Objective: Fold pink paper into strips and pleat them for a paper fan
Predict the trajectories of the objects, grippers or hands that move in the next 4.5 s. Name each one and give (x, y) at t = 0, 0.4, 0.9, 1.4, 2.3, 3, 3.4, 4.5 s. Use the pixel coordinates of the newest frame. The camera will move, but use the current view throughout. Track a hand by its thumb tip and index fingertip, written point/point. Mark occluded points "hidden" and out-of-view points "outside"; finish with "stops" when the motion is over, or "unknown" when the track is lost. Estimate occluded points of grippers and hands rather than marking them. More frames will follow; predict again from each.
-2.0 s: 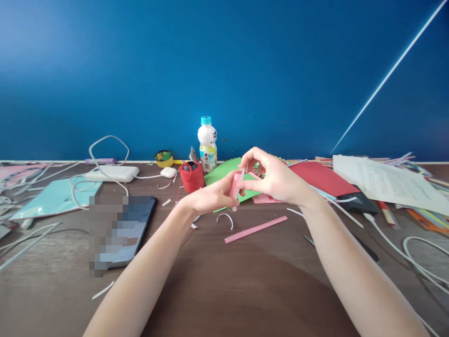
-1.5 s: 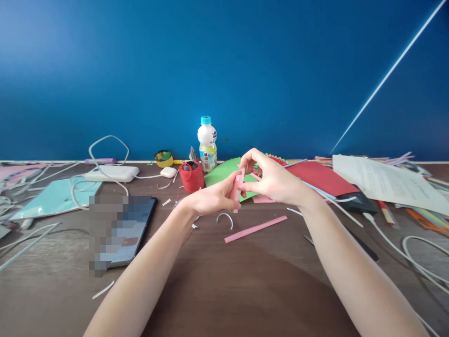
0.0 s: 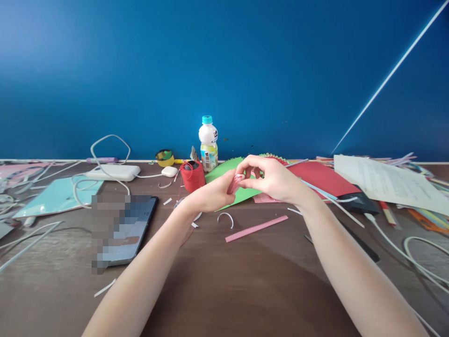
pink pleated paper fan with green edge: (235, 183) (234, 185) (238, 193) (247, 197) stops
thin roll of double-sided tape: hidden hidden (189, 211) (198, 201) (225, 169) (230, 181) (234, 184) (234, 176)
white tape backing strip: (195, 224) (195, 224) (195, 224) (190, 216) (213, 209) stops
left hand: (235, 199)/(244, 186) (236, 200)/(242, 188) (214, 198)/(208, 199) (207, 207)/(204, 208) (233, 183)/(238, 175) (233, 178)/(224, 191) (228, 180)/(222, 188) (226, 173)/(234, 176)
right hand: (240, 180)/(240, 179) (239, 174)/(243, 175) (244, 185)/(243, 180) (255, 180)/(249, 175) (241, 167)/(231, 156) (238, 169)/(245, 170) (242, 168)/(250, 168) (248, 184)/(256, 188)

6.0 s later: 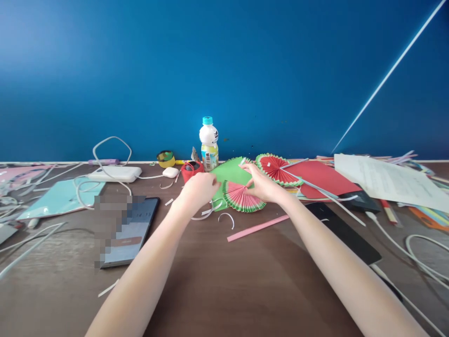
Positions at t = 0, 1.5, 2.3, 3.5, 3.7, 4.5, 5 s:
pink pleated paper fan with green edge: (244, 197) (239, 164) (230, 169) (236, 170) (236, 170) stops
short piece of white tape: (244, 162) (246, 137) (237, 168) (235, 171) (235, 171) (238, 166) (238, 167)
left hand: (219, 187)/(218, 191) (232, 162)/(233, 165) (233, 174)/(232, 178) (238, 174)/(243, 177) (238, 174)/(243, 177) (237, 171)/(239, 176) (234, 170)/(237, 178)
right hand: (245, 190)/(238, 169) (246, 163)/(250, 138) (249, 171)/(257, 155) (237, 175)/(248, 161) (237, 173)/(247, 160) (236, 176)/(244, 159) (239, 173)/(242, 158)

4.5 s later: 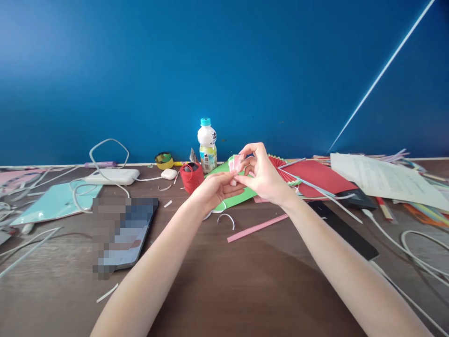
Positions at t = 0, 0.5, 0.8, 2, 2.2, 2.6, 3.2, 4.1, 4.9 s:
left hand: (236, 171)/(238, 177) (233, 171)/(236, 179) (233, 172)/(237, 177) (239, 174)/(243, 177) (239, 172)/(244, 176) (239, 171)/(243, 177) (242, 169)/(240, 181) (239, 170)/(232, 177) (239, 172)/(228, 181)
right hand: (235, 177)/(243, 160) (238, 173)/(241, 158) (242, 167)/(247, 156) (245, 163)/(251, 156) (244, 164)/(250, 157) (242, 164)/(249, 158) (244, 163)/(245, 163) (241, 168)/(238, 170) (245, 170)/(244, 174)

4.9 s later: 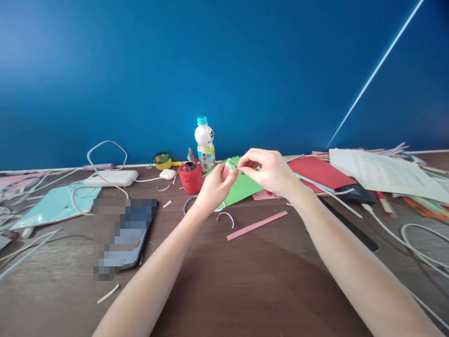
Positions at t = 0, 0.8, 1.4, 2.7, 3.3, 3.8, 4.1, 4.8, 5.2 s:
pink pleated paper fan with green edge: (231, 167) (235, 171) (232, 167) (231, 181) (234, 174) stops
left hand: (236, 170)/(225, 179) (237, 173)/(235, 183) (234, 172)/(226, 182) (230, 173)/(239, 188) (241, 171)/(241, 182) (243, 168)/(240, 180) stops
right hand: (242, 168)/(241, 172) (240, 169)/(241, 173) (239, 168)/(240, 172) (242, 177)/(230, 150) (243, 165)/(240, 153) (240, 166)/(244, 172) (241, 166)/(247, 172) (242, 166)/(245, 172) (240, 164)/(243, 172)

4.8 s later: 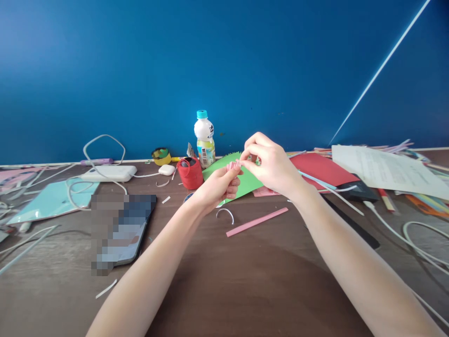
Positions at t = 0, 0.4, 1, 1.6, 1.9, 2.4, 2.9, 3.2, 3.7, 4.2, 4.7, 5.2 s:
left hand: (246, 164)/(237, 176) (246, 164)/(237, 177) (247, 165)/(240, 177) (241, 161)/(237, 171) (245, 162)/(237, 173) (243, 163)/(238, 173) (244, 162)/(235, 174) (244, 162)/(237, 173) (245, 162)/(234, 174) (242, 160)/(233, 172) (238, 158)/(234, 170) (243, 157)/(234, 169)
right hand: (242, 161)/(245, 167) (241, 159)/(244, 167) (241, 161)/(244, 161) (245, 157)/(244, 162) (244, 157)/(244, 164) (244, 157)/(246, 163) (245, 157)/(244, 164) (246, 157)/(244, 163) (245, 158)/(244, 165) (243, 158)/(242, 167) (238, 159)/(238, 169) (241, 156)/(239, 154)

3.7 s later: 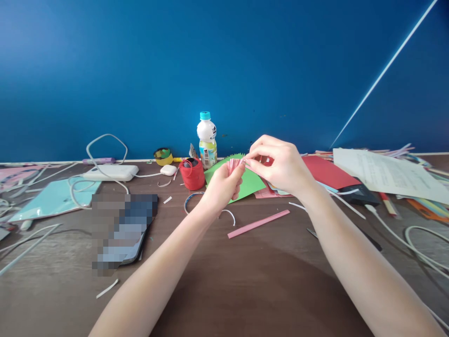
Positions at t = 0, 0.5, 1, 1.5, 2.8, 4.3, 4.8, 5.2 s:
right hand: (249, 160)/(247, 166) (246, 159)/(245, 168) (242, 160)/(241, 170) (244, 157)/(242, 155) (248, 157)/(247, 164) (249, 160)/(248, 166) (271, 160)/(272, 166) (271, 167)/(267, 172)

